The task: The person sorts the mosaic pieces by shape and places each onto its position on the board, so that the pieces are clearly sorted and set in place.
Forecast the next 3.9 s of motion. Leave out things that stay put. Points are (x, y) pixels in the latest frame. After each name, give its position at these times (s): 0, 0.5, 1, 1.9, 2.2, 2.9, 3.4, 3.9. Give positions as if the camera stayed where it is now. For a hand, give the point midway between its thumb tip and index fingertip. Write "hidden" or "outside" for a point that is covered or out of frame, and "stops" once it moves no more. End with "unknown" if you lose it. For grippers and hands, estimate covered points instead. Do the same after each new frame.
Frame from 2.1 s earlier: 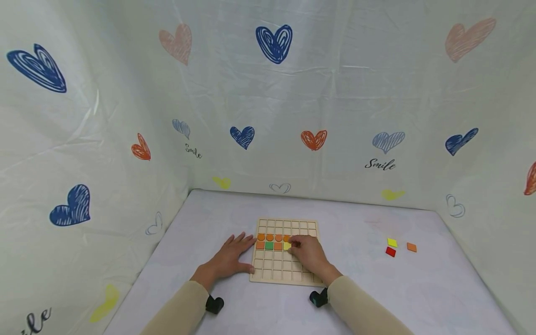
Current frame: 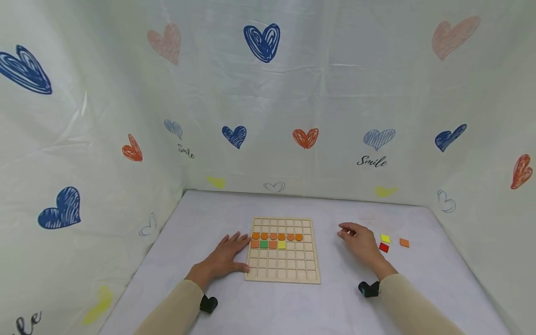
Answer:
red square tile: (384, 248) (384, 248) (384, 248) (378, 242) (370, 236) (349, 226) (335, 225) (317, 227)
right hand: (338, 232) (377, 240) (389, 250) (382, 246) (374, 240) (351, 229) (336, 227) (318, 230)

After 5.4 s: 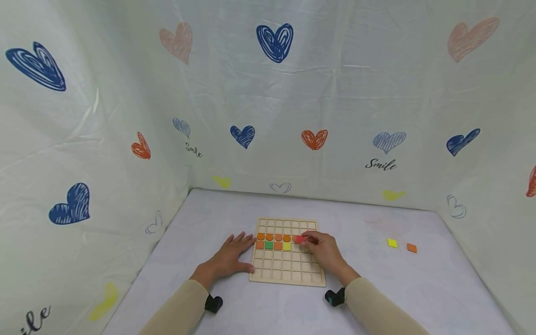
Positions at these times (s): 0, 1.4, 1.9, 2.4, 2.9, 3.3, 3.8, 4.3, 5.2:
yellow square tile: (393, 243) (393, 243) (393, 243) (393, 243) (393, 243) (393, 243) (393, 243) (393, 243) (370, 232)
right hand: (300, 243) (295, 249) (295, 250) (298, 244) (328, 236) (367, 234) (398, 242) (399, 246) (373, 237)

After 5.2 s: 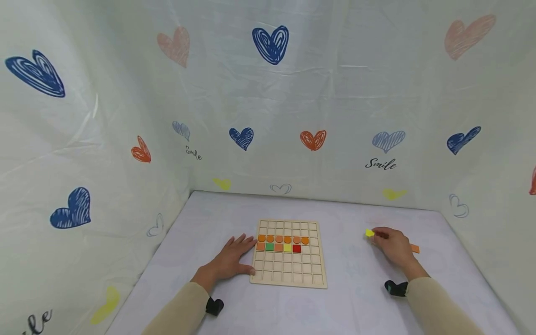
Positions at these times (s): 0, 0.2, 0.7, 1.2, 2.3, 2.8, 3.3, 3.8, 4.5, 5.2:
yellow square tile: (370, 233) (366, 229) (359, 227) (350, 226) (323, 233) (312, 242) (305, 249) stops
right hand: (374, 238) (370, 233) (362, 230) (352, 229) (325, 235) (312, 245) (306, 253) (306, 253) (310, 246) (348, 235)

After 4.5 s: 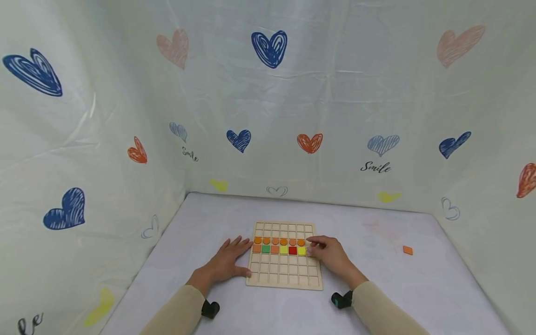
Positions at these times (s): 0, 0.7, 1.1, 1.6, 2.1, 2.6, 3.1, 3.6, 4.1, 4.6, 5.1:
orange square tile: (408, 250) (408, 250) (408, 250) (408, 250) (408, 249) (406, 249) (379, 244) (353, 232) (336, 231) (323, 237) hidden
right hand: (306, 248) (344, 236) (385, 237) (415, 248) (415, 251) (412, 252) (382, 246) (356, 234) (337, 234) (323, 240) unknown

